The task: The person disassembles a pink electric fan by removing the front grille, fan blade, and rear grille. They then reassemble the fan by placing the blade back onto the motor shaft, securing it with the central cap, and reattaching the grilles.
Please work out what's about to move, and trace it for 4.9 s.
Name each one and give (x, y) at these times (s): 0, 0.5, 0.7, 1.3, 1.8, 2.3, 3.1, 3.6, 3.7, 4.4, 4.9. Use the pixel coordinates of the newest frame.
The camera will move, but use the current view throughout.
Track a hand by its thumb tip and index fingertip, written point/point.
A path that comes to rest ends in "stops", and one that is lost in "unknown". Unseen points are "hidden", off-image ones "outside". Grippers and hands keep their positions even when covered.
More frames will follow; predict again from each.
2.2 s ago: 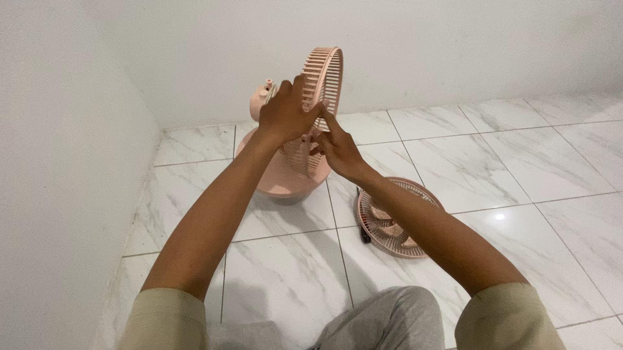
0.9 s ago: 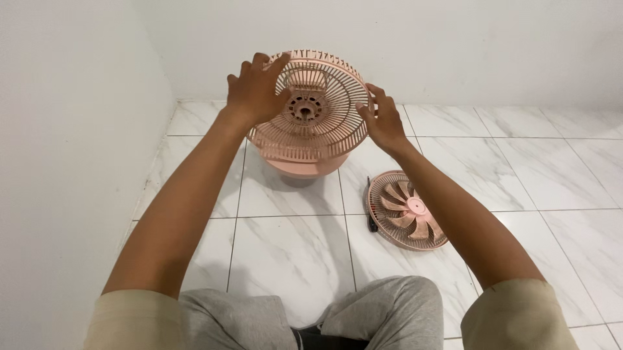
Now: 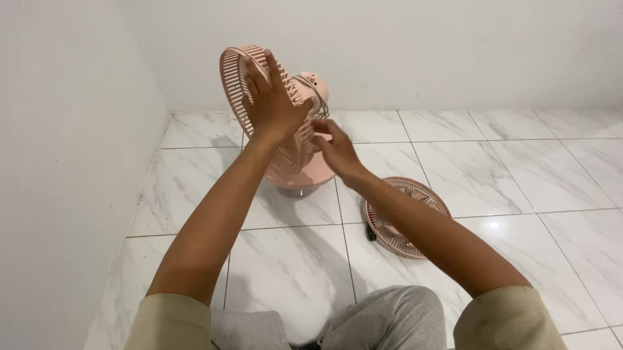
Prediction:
pink fan body with rear grille: (288, 115) (282, 109) (280, 108) (283, 99) (285, 98) (282, 97) (282, 98) (282, 98) (282, 98) (268, 108) (267, 113)
left hand: (312, 104)/(265, 53) (270, 105)/(226, 46) (258, 102)/(223, 44) (269, 82)/(254, 49) (311, 105)/(288, 96) (300, 119)/(283, 96) (287, 179)/(281, 162) (278, 170)/(270, 157) (268, 166)/(255, 153) (265, 168)/(266, 182) (257, 168)/(252, 175)
right hand: (312, 136)/(311, 122) (310, 122)/(317, 99) (313, 108)/(326, 76) (298, 112)/(320, 90) (306, 110)/(317, 92) (301, 119)/(324, 90) (308, 177)/(312, 159) (309, 178)/(312, 160) (310, 177)/(312, 160) (322, 157)/(330, 141) (308, 171)/(331, 163)

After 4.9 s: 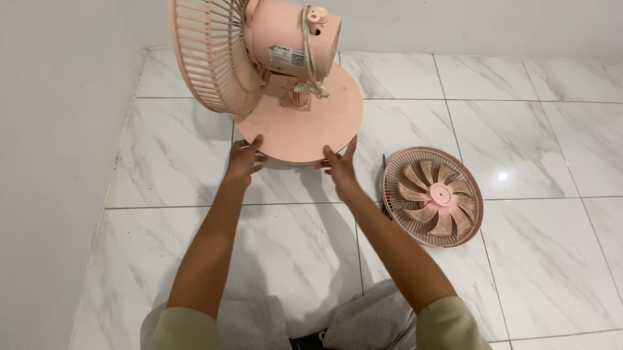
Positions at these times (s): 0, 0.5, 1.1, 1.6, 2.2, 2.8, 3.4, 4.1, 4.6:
pink fan body with rear grille: (275, 62) (281, 65) (283, 69) (281, 71) (276, 73) (290, 78) (301, 79) (304, 71) (304, 71)
left hand: (261, 136)/(255, 143) (282, 145)/(281, 155) (238, 130)/(224, 131) (249, 134)/(243, 133) (245, 131)/(247, 139) (264, 144)/(262, 151) (281, 151)/(278, 158) (303, 181)/(288, 153) (307, 189)/(290, 158)
right hand: (325, 146)/(354, 134) (314, 152)/(345, 143) (334, 143)/(353, 123) (309, 151)/(348, 140) (333, 138)/(352, 121) (342, 128)/(350, 132) (343, 123)/(340, 122) (316, 180)/(325, 150) (316, 185)/(322, 154)

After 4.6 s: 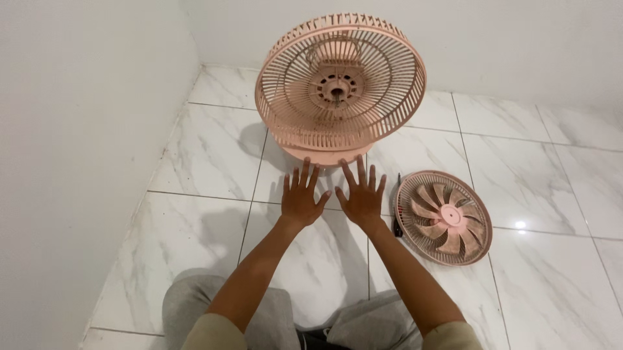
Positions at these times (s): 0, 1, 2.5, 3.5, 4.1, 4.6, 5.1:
pink fan blade: (451, 215) (451, 215) (473, 218) (459, 188) (382, 174) (350, 151) (353, 128)
left hand: (328, 194)/(315, 165) (394, 206)/(393, 180) (459, 219)/(473, 209) (441, 215)/(471, 166) (368, 200)/(382, 160) (325, 162)/(344, 139) (326, 135)/(348, 112)
right hand: (336, 191)/(345, 163) (413, 210)/(432, 183) (465, 223)/(489, 215) (444, 210)/(489, 177) (379, 196)/(408, 163) (354, 170)/(372, 142) (352, 146)/(373, 117)

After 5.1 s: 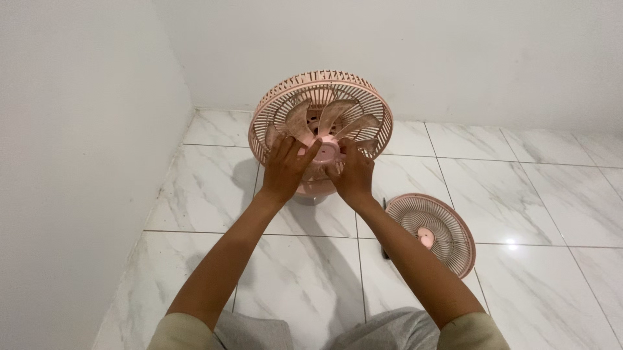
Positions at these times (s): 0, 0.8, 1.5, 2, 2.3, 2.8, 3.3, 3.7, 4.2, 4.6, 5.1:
pink fan blade: (325, 152) (321, 150) (324, 146) (325, 142) (322, 144) (322, 144) (329, 139) stops
left hand: (302, 158)/(318, 139) (290, 128)/(291, 108) (263, 113)/(281, 86) (263, 120)/(278, 92) (262, 121)/(277, 91) (270, 116)/(280, 93) (268, 124)/(280, 100) (267, 122)/(279, 95) (298, 104)/(299, 74) (295, 100)/(299, 82) (297, 102)/(299, 83)
right hand: (326, 167)/(341, 142) (311, 162)/(339, 138) (305, 154)/(340, 139) (311, 142)/(341, 143) (312, 159)/(340, 147) (305, 152)/(332, 131) (310, 139)/(341, 133) (317, 149)/(344, 137) (314, 156)/(320, 130) (309, 153)/(330, 132) (313, 141)/(339, 137)

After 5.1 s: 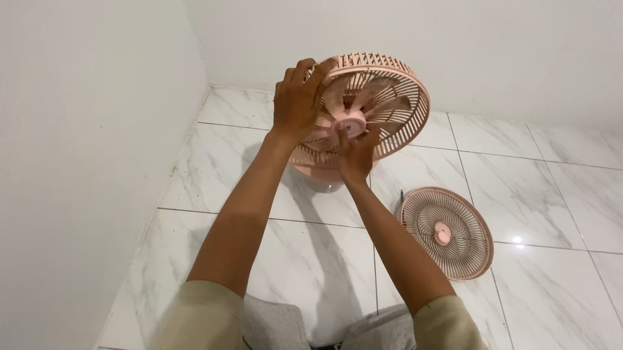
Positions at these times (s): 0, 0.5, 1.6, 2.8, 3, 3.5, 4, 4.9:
pink fan body with rear grille: (354, 111) (354, 111) (344, 124) stops
small pink blade cap: (443, 236) (443, 236) (443, 236) (443, 236) (443, 236) (441, 240) (444, 237) (422, 200)
left hand: (328, 82)/(332, 60) (328, 81)/(334, 61) (342, 171)/(346, 139) (437, 230)/(439, 209) (446, 234)/(446, 215) (444, 235)/(438, 226) (446, 235)/(445, 233) (432, 204)/(424, 198)
right hand: (338, 125)/(365, 123) (336, 133)/(347, 112) (362, 182)/(382, 148) (466, 242)/(492, 223) (469, 246)/(491, 233) (453, 245)/(460, 240) (456, 239)/(458, 235) (446, 207)/(440, 200)

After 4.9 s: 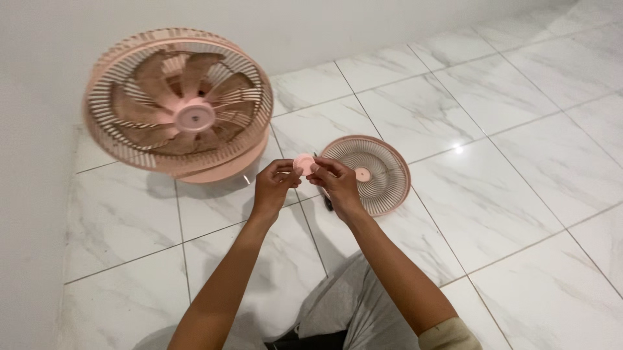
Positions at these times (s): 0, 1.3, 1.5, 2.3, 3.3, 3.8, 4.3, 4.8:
small pink blade cap: (305, 164) (207, 150) (202, 139) (197, 127) (203, 124) stops
left hand: (301, 169)/(297, 164) (186, 162)/(175, 153) (180, 151)/(170, 144) (175, 139)/(168, 134) (157, 123)/(156, 124) (156, 123)/(156, 127) stops
right hand: (316, 166)/(314, 160) (204, 159)/(207, 148) (200, 146)/(203, 136) (189, 130)/(200, 131) (183, 128)/(197, 119) (185, 135)/(199, 120) (189, 125)/(204, 119) (186, 136)/(190, 120)

